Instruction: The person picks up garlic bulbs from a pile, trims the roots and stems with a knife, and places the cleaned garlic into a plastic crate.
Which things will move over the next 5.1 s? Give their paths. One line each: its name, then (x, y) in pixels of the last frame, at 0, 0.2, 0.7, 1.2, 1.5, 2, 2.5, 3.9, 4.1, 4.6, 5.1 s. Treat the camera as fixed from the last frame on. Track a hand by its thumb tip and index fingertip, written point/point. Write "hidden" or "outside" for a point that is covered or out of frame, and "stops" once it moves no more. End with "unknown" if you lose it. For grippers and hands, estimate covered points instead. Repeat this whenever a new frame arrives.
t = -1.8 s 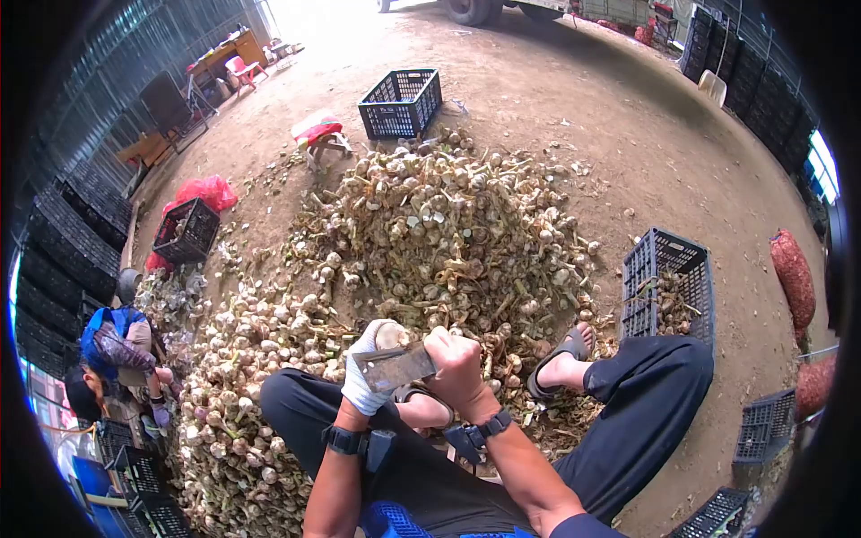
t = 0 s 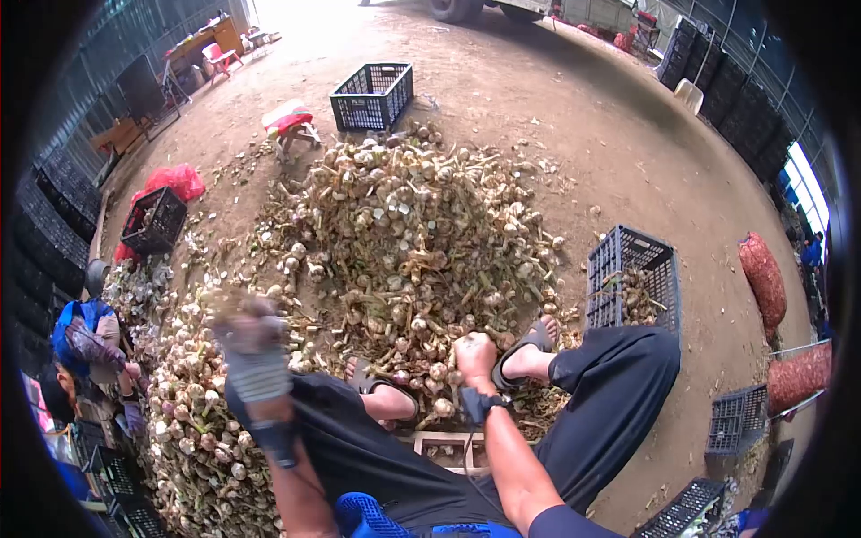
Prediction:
broad-bladed knife: hidden hidden hidden (459, 331) (461, 310) (410, 319) (363, 342) (412, 300) (417, 297) (410, 300) (418, 304)
garlic bulb: hidden hidden hidden (444, 352) (442, 310) (339, 293) (341, 312) (347, 311) (336, 311) (333, 327) (248, 322)
left hand: (233, 332)/(245, 295) (145, 359)/(162, 301) (214, 320)/(241, 286) (232, 325)/(254, 303) (299, 309)/(308, 298) (314, 309)/(352, 284) (359, 337)/(340, 296) (363, 339)/(356, 297) (352, 330)/(347, 292) (363, 330)/(352, 315) (220, 343)/(235, 301)
right hand: (458, 340)/(462, 345) (471, 347)/(476, 351) (448, 368)/(457, 370) (441, 345)/(447, 354) (437, 323)/(439, 328) (379, 346)/(380, 338) (387, 339)/(396, 332) (389, 328)/(383, 338) (390, 323)/(387, 329) (394, 324)/(400, 326) (454, 346)/(459, 350)

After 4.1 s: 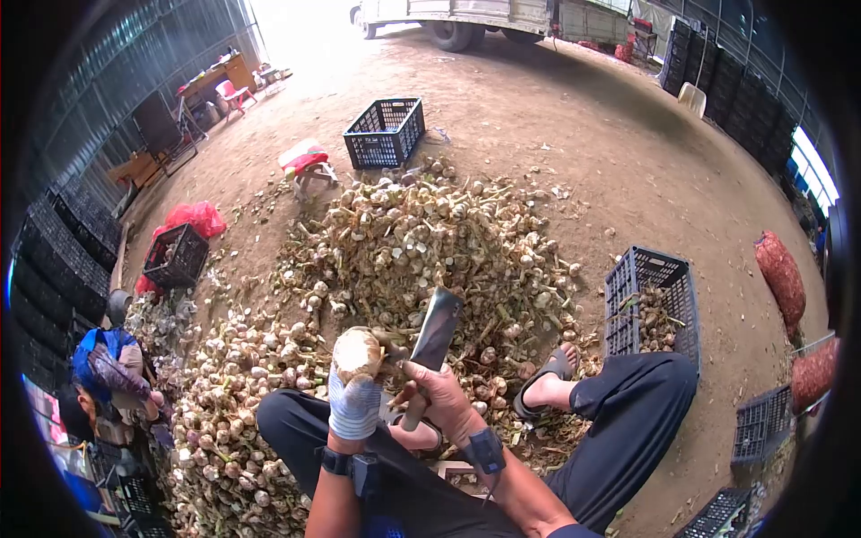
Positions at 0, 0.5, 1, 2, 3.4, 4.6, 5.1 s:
broad-bladed knife: (435, 336) (428, 339) (436, 341) (447, 344) (377, 389) (389, 393) (444, 348)
garlic bulb: (358, 352) (355, 366) (274, 362) hidden hidden hidden hidden
garlic bulb: hidden hidden hidden (428, 363) (364, 367) (377, 372) (389, 383)
left hand: (373, 371)/(368, 334) (384, 368)/(373, 355) (248, 381)/(262, 343) (335, 358)/(339, 347) (389, 383)/(365, 355) (400, 400)/(394, 371) (404, 405)/(407, 384)
right hand: (409, 362)/(407, 367) (413, 362)/(419, 365) (474, 378)/(480, 382) (434, 373)/(433, 372) (396, 385)/(401, 375) (413, 384)/(419, 376) (441, 364)/(443, 368)

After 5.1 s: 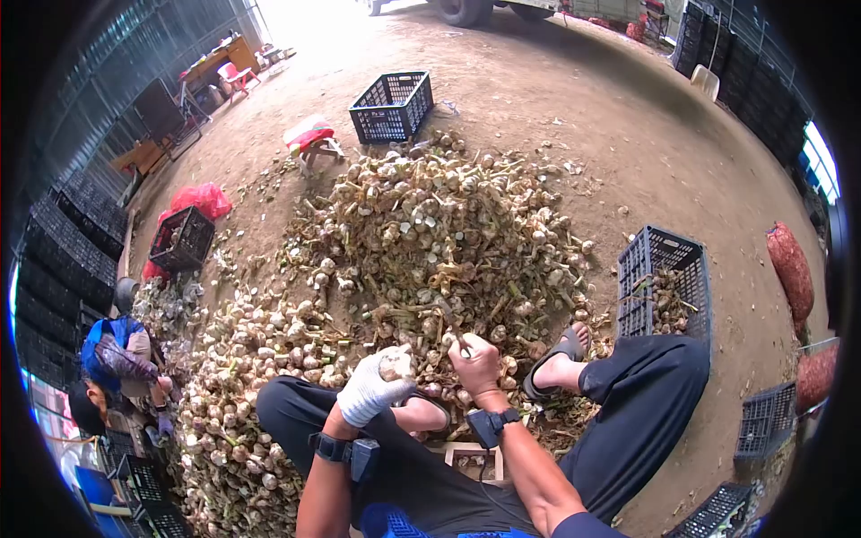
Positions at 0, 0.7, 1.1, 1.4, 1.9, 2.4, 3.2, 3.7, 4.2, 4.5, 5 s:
broad-bladed knife: (453, 327) (460, 301) (421, 356) (455, 362) hidden hidden (442, 335) (394, 369) (400, 374) (410, 367) (456, 315)
garlic bulb: (396, 364) (382, 357) (380, 359) (369, 363) hidden hidden hidden hidden hidden hidden hidden
garlic bulb: hidden hidden hidden hidden hidden (503, 352) (389, 332) (391, 339) (393, 345) (396, 344) (397, 336)
left hand: (411, 388)/(415, 366) (402, 360)/(397, 339) (393, 355)/(397, 348) (357, 351)/(368, 345) (230, 347)/(268, 299) (317, 322)/(334, 302) (397, 344)/(384, 312) (414, 365)/(393, 326) (415, 365)/(397, 330) (421, 369)/(403, 338) (417, 350)/(396, 316)
right hand: (450, 344)/(452, 348) (430, 341)/(429, 341) (418, 360)/(430, 354) (457, 366)/(460, 367) (509, 360)/(520, 365) (498, 356)/(508, 356) (424, 339)/(441, 341) (422, 364)/(432, 353) (414, 369)/(428, 359) (425, 362)/(432, 352) (437, 337)/(432, 348)

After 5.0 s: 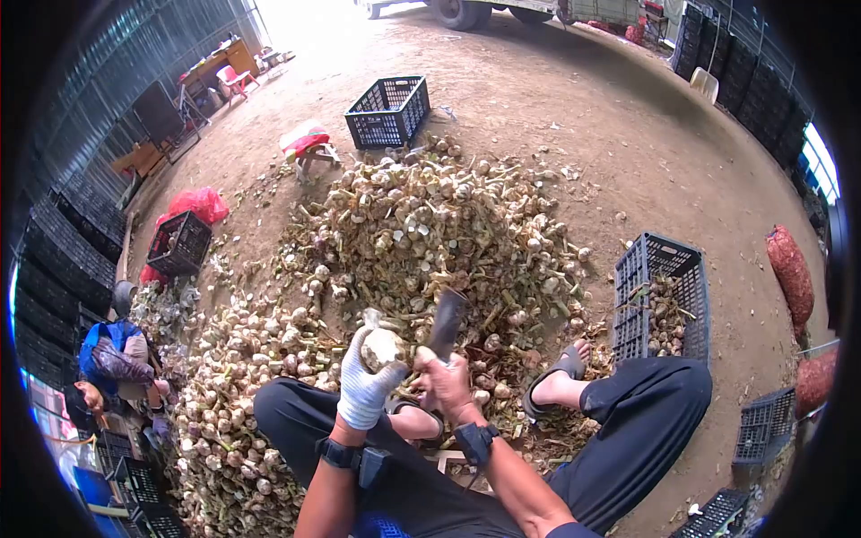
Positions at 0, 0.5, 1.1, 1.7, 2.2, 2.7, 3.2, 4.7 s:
broad-bladed knife: (445, 327) (456, 315) (409, 361) (448, 377) (467, 384) (462, 354) (430, 366) hidden
garlic bulb: (383, 350) (374, 370) (370, 374) hidden hidden hidden hidden hidden
garlic bulb: hidden hidden hidden hidden hidden (469, 374) (402, 349) (422, 379)
left hand: (403, 364)/(383, 329) (394, 372)/(388, 351) (385, 367)/(388, 361) (166, 391)/(179, 337) (252, 348)/(277, 323) (309, 341)/(325, 323) (404, 360)/(414, 351) (438, 389)/(421, 361)
right hand: (426, 349)/(422, 359) (421, 344)/(419, 343) (408, 369)/(421, 365) (481, 385)/(492, 387) (478, 402)/(486, 395) (464, 378)/(480, 378) (409, 371)/(430, 364) (466, 355)/(473, 356)

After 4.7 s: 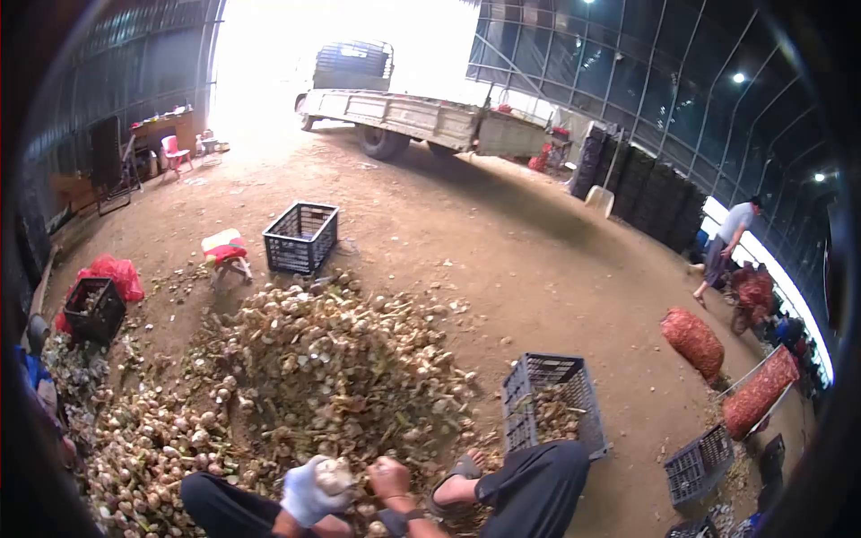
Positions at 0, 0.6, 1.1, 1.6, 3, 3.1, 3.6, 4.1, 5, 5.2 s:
broad-bladed knife: hidden (359, 431) (346, 451) hidden (339, 450) (338, 465) (307, 472) (298, 485) (317, 482) (315, 482)
garlic bulb: (334, 476) (298, 451) (290, 458) hidden hidden hidden hidden hidden hidden hidden
garlic bulb: hidden hidden hidden hidden (317, 450) (309, 455) (292, 452) (292, 458) (306, 457) (305, 459)
left hand: (348, 484)/(331, 462) (311, 454)/(296, 427) (307, 457)/(304, 449) (166, 451)/(176, 423) (313, 463)/(302, 440) (314, 462)/(309, 444) (309, 472)/(299, 447) (313, 486)/(301, 458) (319, 468)/(313, 448) (314, 467)/(313, 452)
right hand: (368, 463)/(375, 464) (337, 451)/(329, 455) (337, 453)/(343, 455) (377, 482)/(385, 486) (320, 470)/(339, 464) (316, 474)/(333, 466) (329, 475)/(338, 466) (321, 480)/(325, 473) (332, 480)/(339, 472) (328, 479)/(336, 473)

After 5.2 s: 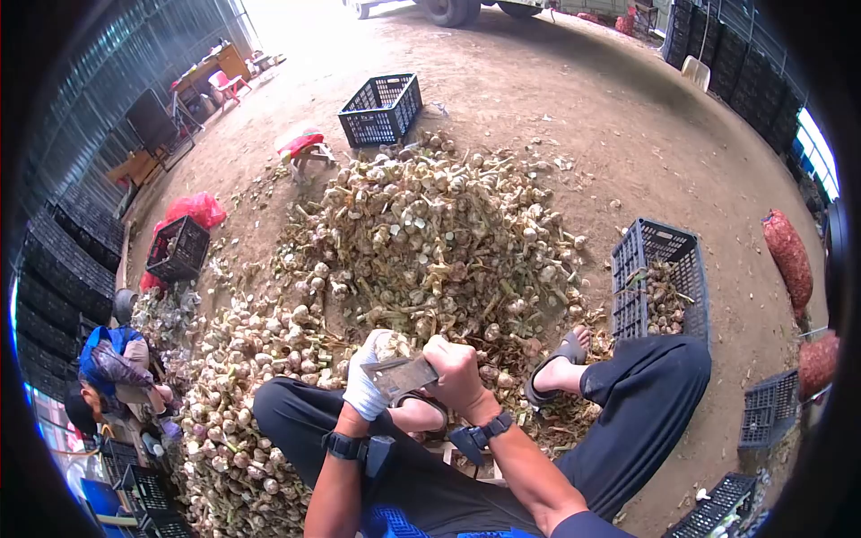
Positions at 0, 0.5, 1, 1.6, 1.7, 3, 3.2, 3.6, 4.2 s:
broad-bladed knife: (402, 374) (417, 357) (413, 356) (403, 377) (400, 377) (449, 324) (424, 352) (424, 345) (423, 339)
garlic bulb: (391, 347) (396, 351) (399, 358) (389, 350) (388, 348) (373, 346) (380, 348) (197, 351) hidden
left hand: (402, 356)/(401, 337) (426, 368)/(404, 340) (427, 379)/(409, 349) (414, 367)/(398, 339) (413, 367)/(394, 338) (396, 347)/(377, 327) (398, 349)/(384, 333) (193, 382)/(211, 327) (243, 349)/(269, 321)
right hand: (417, 369)/(427, 361) (426, 357)/(441, 353) (427, 353)/(434, 349) (420, 373)/(428, 363) (415, 374)/(424, 364) (420, 342)/(425, 350) (416, 357)/(428, 355) (479, 360)/(483, 367) (445, 350)/(445, 344)

